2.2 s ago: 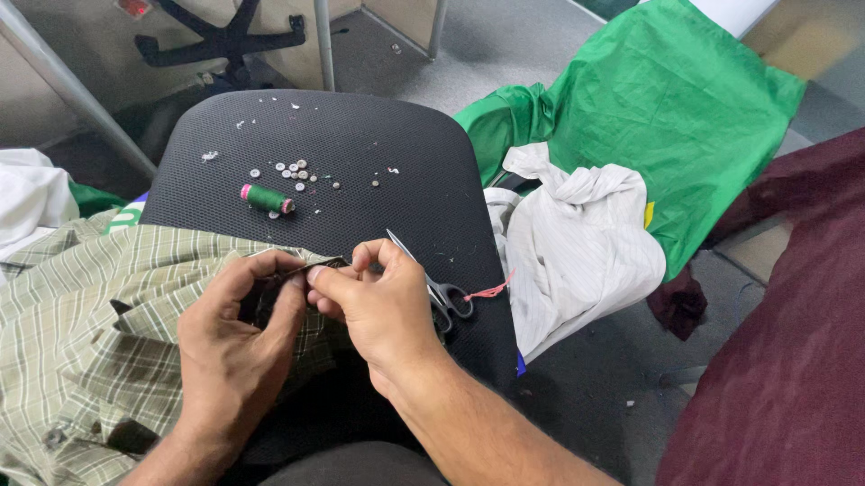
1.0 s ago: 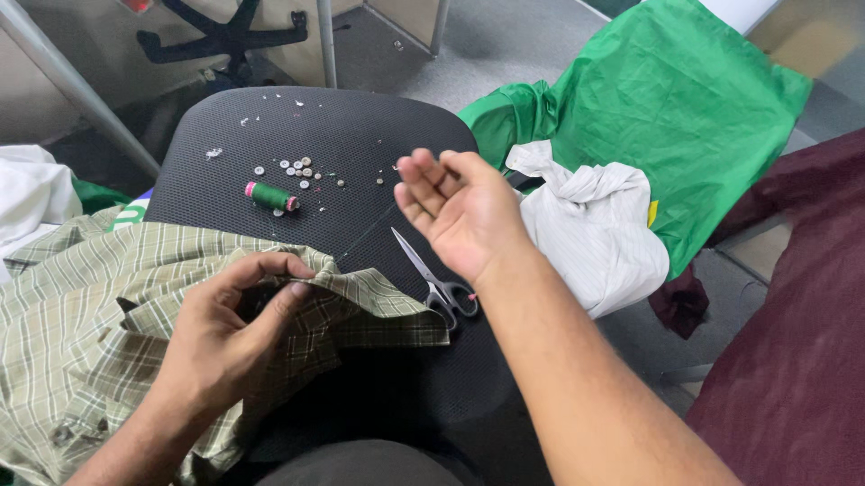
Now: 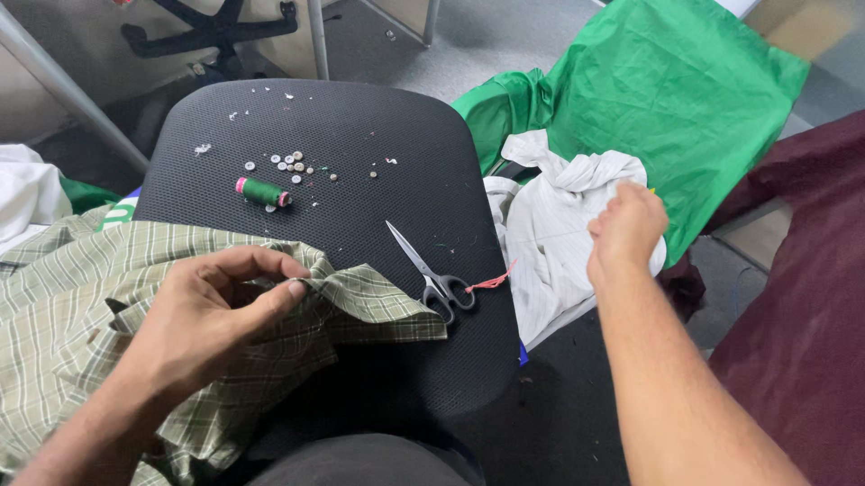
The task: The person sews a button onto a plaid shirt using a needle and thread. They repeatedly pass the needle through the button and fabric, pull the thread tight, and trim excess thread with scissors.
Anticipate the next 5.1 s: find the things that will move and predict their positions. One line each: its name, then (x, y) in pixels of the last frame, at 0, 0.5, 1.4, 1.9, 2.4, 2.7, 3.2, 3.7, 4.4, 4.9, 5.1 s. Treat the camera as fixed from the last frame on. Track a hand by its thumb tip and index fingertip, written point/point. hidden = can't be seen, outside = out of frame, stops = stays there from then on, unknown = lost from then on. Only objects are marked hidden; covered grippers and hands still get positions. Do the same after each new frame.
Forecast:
green plaid shirt: (135, 328) (140, 339) (139, 334) (138, 336) (139, 336) (147, 339) (150, 336) stops
sewing needle with green thread: hidden hidden (333, 263) (294, 258) (295, 260) (299, 270) (307, 276) hidden hidden hidden hidden
left hand: (295, 293)/(302, 281) (274, 272)/(278, 264) (265, 293)/(269, 276) (263, 293)/(263, 274) (266, 302)/(270, 273) (271, 299)/(280, 281) (279, 286)/(288, 281) (279, 282)/(296, 273) (285, 283)/(306, 277) (287, 285)/(306, 265) (285, 281)/(303, 264)
right hand: (621, 178)/(623, 184) (324, 271)/(326, 268) (345, 258)/(331, 255) (326, 255)/(307, 256) (328, 256)/(305, 259) (328, 261)/(312, 266) (330, 286)/(318, 282) (331, 283)/(319, 275) (328, 283)/(316, 276) (337, 278)/(329, 273) (340, 279)/(331, 275)

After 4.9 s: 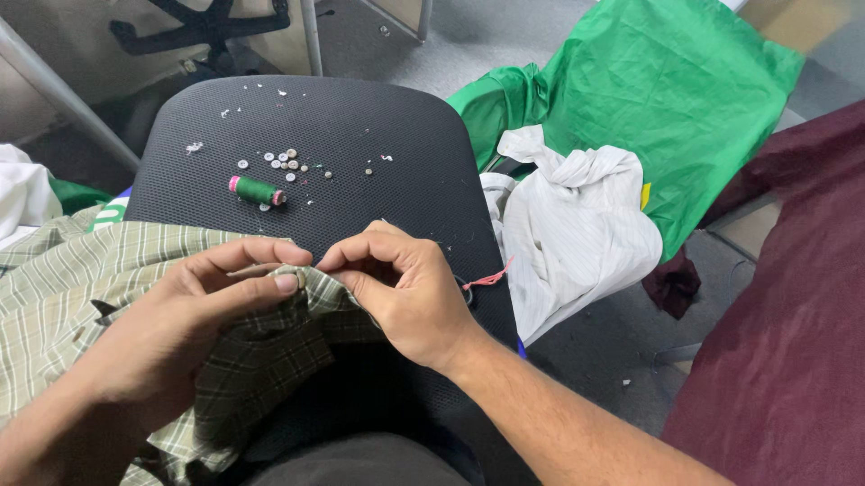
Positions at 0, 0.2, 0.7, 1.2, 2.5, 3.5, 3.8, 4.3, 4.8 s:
green plaid shirt: (149, 332) (149, 332) (147, 335) (147, 335) (155, 330) (138, 338) (136, 340) (130, 341) (124, 340)
sewing needle with green thread: hidden hidden hidden hidden (414, 417) (293, 277) (287, 273) (287, 268) (298, 267)
left hand: (284, 285)/(303, 265) (281, 281)/(300, 264) (277, 286)/(298, 274) (273, 285)/(291, 267) (261, 247)/(257, 220) (268, 260)/(269, 242) (269, 261)/(269, 248) (270, 268)/(271, 250) (281, 279)/(283, 254)
right hand: (335, 278)/(326, 273) (337, 279)/(329, 275) (333, 286)/(321, 283) (330, 281)/(324, 270) (421, 416)/(425, 422) (302, 278)/(298, 271) (294, 275)/(291, 276) (296, 269)/(294, 275) (303, 263)/(351, 263)

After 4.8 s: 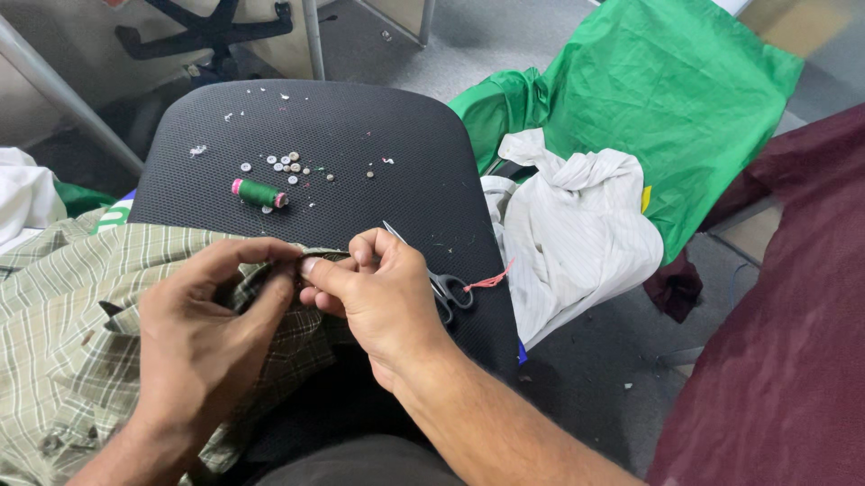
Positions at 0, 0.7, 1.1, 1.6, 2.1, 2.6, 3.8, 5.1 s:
green plaid shirt: (128, 335) (125, 335) (129, 334) (132, 334) (135, 334) (140, 335) (147, 334) (149, 335)
sewing needle with green thread: (300, 263) (296, 243) (304, 250) (314, 233) (319, 219) (489, 186) (308, 255) (313, 257)
left hand: (284, 275)/(285, 251) (281, 276)/(284, 251) (295, 282)/(297, 260) (292, 269)/(297, 247) (292, 269)/(295, 251) (286, 278)/(291, 260) (291, 277)/(299, 266) (281, 270)/(298, 263)
right hand: (305, 260)/(352, 260) (329, 240)/(337, 236) (314, 244)/(308, 256) (322, 214)/(315, 223) (316, 225)/(313, 236) (494, 145)/(492, 149) (327, 250)/(312, 252) (340, 266)/(322, 264)

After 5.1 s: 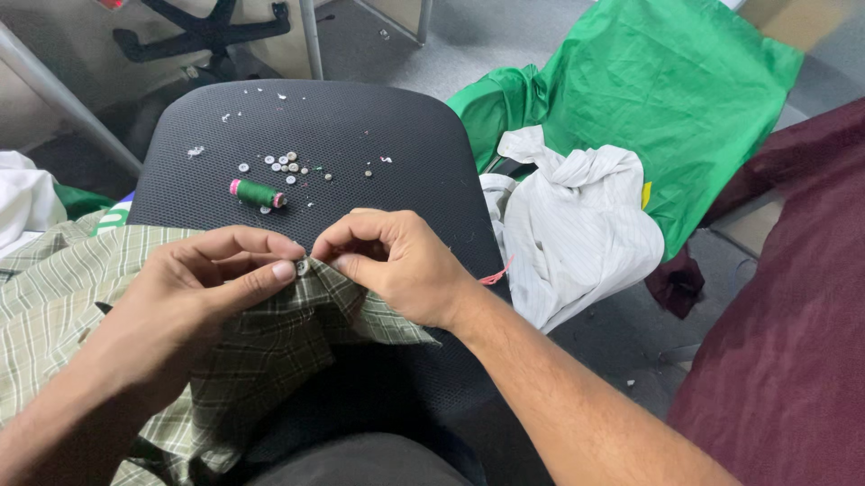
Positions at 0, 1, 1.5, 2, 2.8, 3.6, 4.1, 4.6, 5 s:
sewing needle with green thread: (309, 257) (309, 256) (314, 260) (317, 265) hidden (318, 252) (313, 236) (460, 358) (495, 281)
left hand: (278, 270)/(294, 263) (278, 271)/(292, 253) (283, 270)/(301, 257) (281, 269)/(300, 256) (289, 271)/(312, 261) (289, 271)/(301, 255) (276, 254)/(278, 237) (225, 225)/(215, 201) (235, 237)/(227, 209)
right hand: (336, 266)/(318, 263) (332, 273)/(314, 266) (330, 277)/(312, 270) (330, 278)/(312, 270) (330, 278)/(314, 266) (329, 265)/(321, 247) (312, 243)/(311, 243) (461, 359)/(464, 366) (501, 282)/(495, 289)

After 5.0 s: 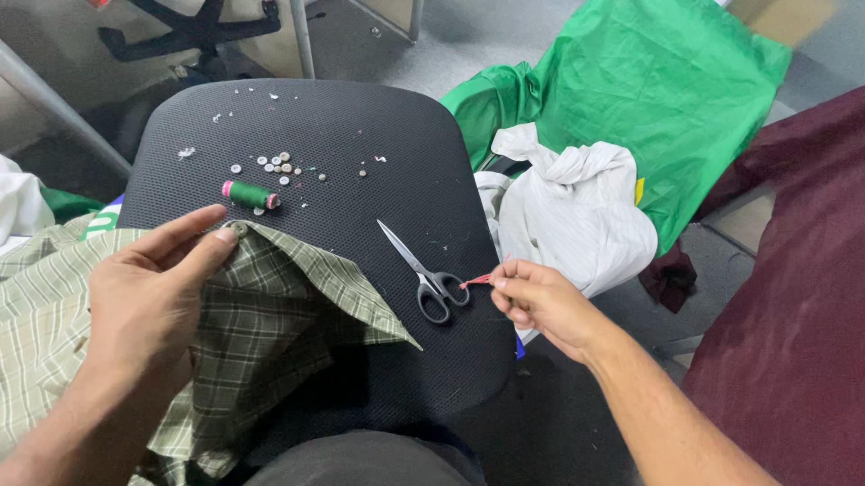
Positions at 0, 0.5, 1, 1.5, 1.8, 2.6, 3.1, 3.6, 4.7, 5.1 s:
green plaid shirt: (151, 333) (132, 341) (129, 341) (121, 340) (122, 339) (143, 328) (139, 339) (122, 348) (128, 339) (139, 342)
sewing needle with green thread: (491, 281) (274, 246) (273, 252) (277, 252) (274, 261) (215, 206) (247, 227) (286, 241) (554, 236) (382, 218)
left hand: (228, 241)/(219, 213) (241, 250)/(247, 233) (251, 254)/(253, 240) (262, 266)/(262, 246) (260, 261)/(257, 242) (211, 217)/(205, 208) (231, 237)/(231, 221) (260, 273)/(265, 256) (285, 286)/(294, 269) (271, 278)/(281, 267)
right hand: (497, 282)/(490, 288) (284, 261)/(281, 257) (279, 259)/(278, 262) (280, 254)/(306, 246) (282, 263)/(305, 250) outside/(178, 418) (285, 207)/(284, 212) (292, 215)/(291, 235) (566, 223)/(562, 224) (401, 195)/(393, 191)

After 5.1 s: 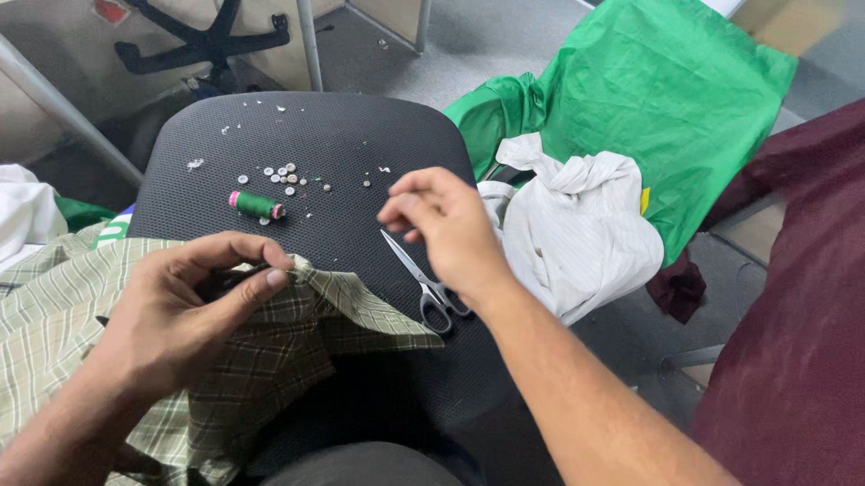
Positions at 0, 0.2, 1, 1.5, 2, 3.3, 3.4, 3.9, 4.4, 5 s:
sewing needle with green thread: (387, 223) (307, 248) (291, 259) (296, 257) (300, 263) (303, 274) (306, 269) (307, 273) stops
right hand: (405, 201)/(397, 196) (320, 240)/(310, 241) (311, 260)/(301, 262) (318, 260)/(305, 259) (320, 270)/(307, 269) (313, 283)/(295, 280) (315, 277)/(297, 272) (322, 284)/(308, 280) stops

